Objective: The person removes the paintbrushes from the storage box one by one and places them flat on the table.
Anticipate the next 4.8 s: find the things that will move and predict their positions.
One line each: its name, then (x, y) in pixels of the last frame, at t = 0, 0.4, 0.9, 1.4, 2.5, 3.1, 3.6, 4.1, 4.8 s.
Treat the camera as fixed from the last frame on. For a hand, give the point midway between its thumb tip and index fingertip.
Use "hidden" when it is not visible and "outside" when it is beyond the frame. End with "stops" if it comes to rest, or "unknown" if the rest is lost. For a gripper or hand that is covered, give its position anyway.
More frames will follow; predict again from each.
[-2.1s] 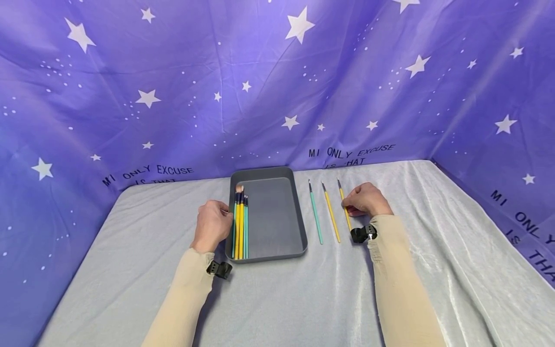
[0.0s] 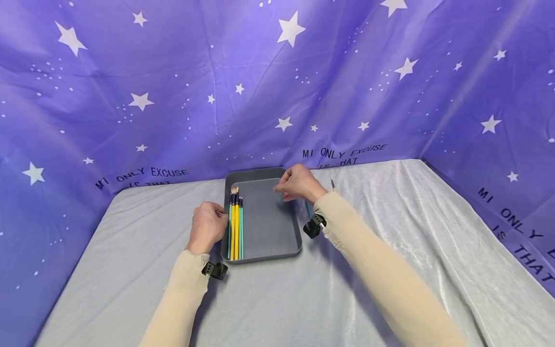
thin teal paintbrush: (243, 228) (243, 228) (243, 228) (243, 228) (241, 229) (244, 226) (254, 218) (269, 216) (286, 213)
right hand: (281, 190) (270, 196) (258, 205) (251, 211) (241, 218) (244, 214) (251, 206) (267, 203) (284, 201)

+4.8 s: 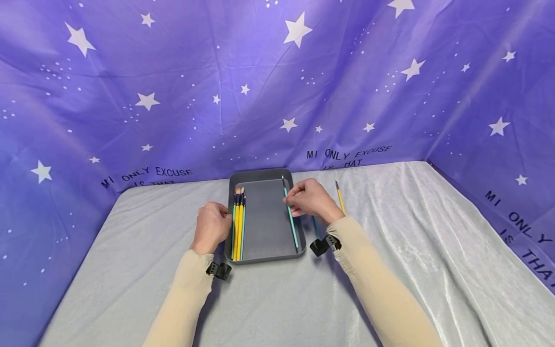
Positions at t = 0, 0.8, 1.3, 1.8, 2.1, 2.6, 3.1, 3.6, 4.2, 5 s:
thin teal paintbrush: (290, 214) (304, 214) (312, 211) (322, 207) (329, 208) (338, 205) (349, 204) (356, 205) stops
right hand: (288, 202) (304, 201) (310, 199) (322, 195) (329, 194) (338, 192) (350, 190) (356, 192) (358, 196) (344, 187)

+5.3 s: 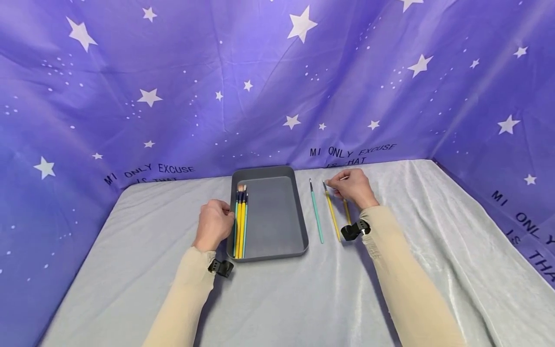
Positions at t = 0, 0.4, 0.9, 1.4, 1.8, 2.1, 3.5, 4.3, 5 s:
thick yellow paintbrush with white bristles: (243, 223) (243, 223) (243, 223) (243, 223) (243, 223) (243, 223) (247, 224) (249, 221) (254, 216)
right hand: (332, 184) (313, 184) (291, 186) (266, 198) (256, 207) (250, 213) (246, 218) (249, 216) (253, 212)

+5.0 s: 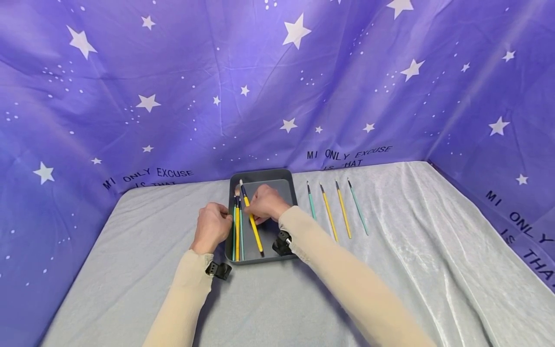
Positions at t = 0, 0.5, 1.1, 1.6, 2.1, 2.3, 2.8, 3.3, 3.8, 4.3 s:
thick yellow paintbrush with white bristles: (251, 218) (260, 216) (273, 212) (282, 209) (292, 207) (294, 207) (298, 204) (311, 198) (322, 196) (332, 194)
right hand: (250, 214) (259, 212) (272, 207) (282, 203) (291, 200) (293, 200) (299, 199) (312, 194) (322, 191) (332, 189)

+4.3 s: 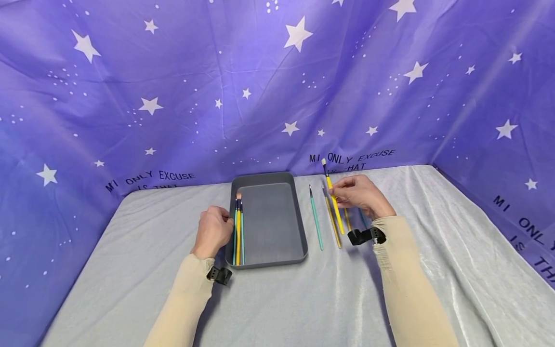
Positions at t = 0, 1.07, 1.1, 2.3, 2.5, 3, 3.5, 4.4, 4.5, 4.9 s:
thick yellow paintbrush with white bristles: (334, 198) (354, 198) (354, 198) (374, 201) (375, 203) stops
right hand: (334, 192) (356, 191) (356, 191) (377, 197) (377, 198) (379, 203) (378, 204) (357, 196) (357, 196) (348, 193)

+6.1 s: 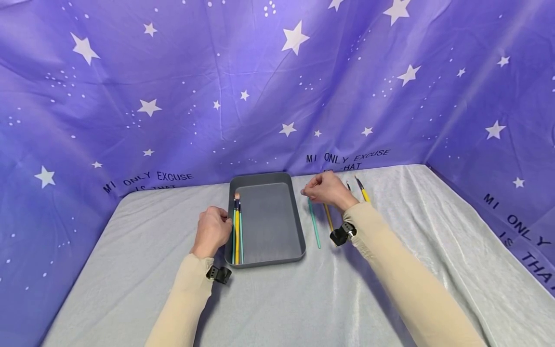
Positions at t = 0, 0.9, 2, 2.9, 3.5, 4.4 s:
right hand: (307, 194) (280, 195) (260, 213) (249, 220) (243, 224) (244, 223)

